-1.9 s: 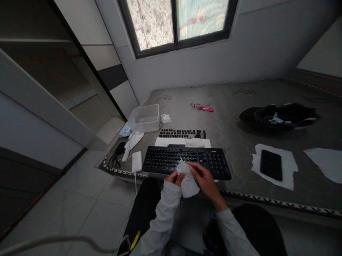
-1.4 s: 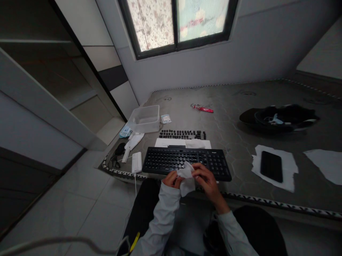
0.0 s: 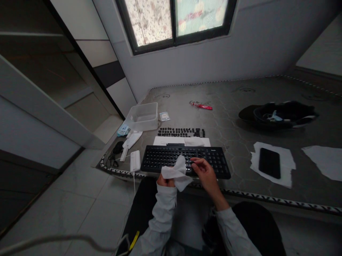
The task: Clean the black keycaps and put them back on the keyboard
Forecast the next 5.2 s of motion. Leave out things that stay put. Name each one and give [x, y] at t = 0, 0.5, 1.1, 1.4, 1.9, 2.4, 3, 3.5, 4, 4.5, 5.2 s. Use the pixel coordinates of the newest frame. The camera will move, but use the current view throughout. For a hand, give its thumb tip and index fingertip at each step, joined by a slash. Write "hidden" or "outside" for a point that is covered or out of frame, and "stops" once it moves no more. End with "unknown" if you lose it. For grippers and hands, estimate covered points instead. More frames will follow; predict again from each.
black keycap: [192, 164] [192, 168] [216, 157] [207, 160] [205, 159] stops
right hand: [193, 165]/[195, 165] [189, 172]/[192, 167] [214, 159]/[216, 157] [207, 160]/[208, 159] [205, 158]/[206, 160] stops

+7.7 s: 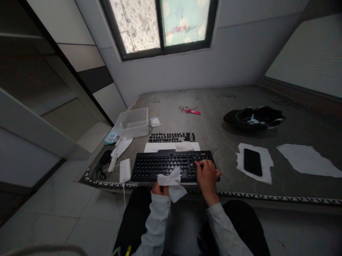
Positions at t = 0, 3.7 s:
left hand: [167, 178]/[167, 178] [173, 190]/[164, 169]
right hand: [199, 161]/[199, 166] [173, 188]/[172, 190]

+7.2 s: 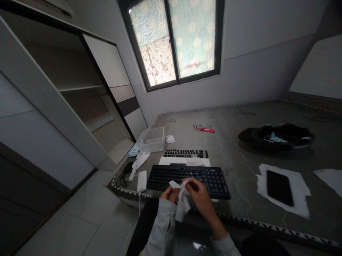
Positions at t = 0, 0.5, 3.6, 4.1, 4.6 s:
right hand: [185, 183]/[183, 182] [185, 191]/[184, 189] [208, 186]/[208, 189] [207, 186]/[207, 189] [206, 182]/[207, 185]

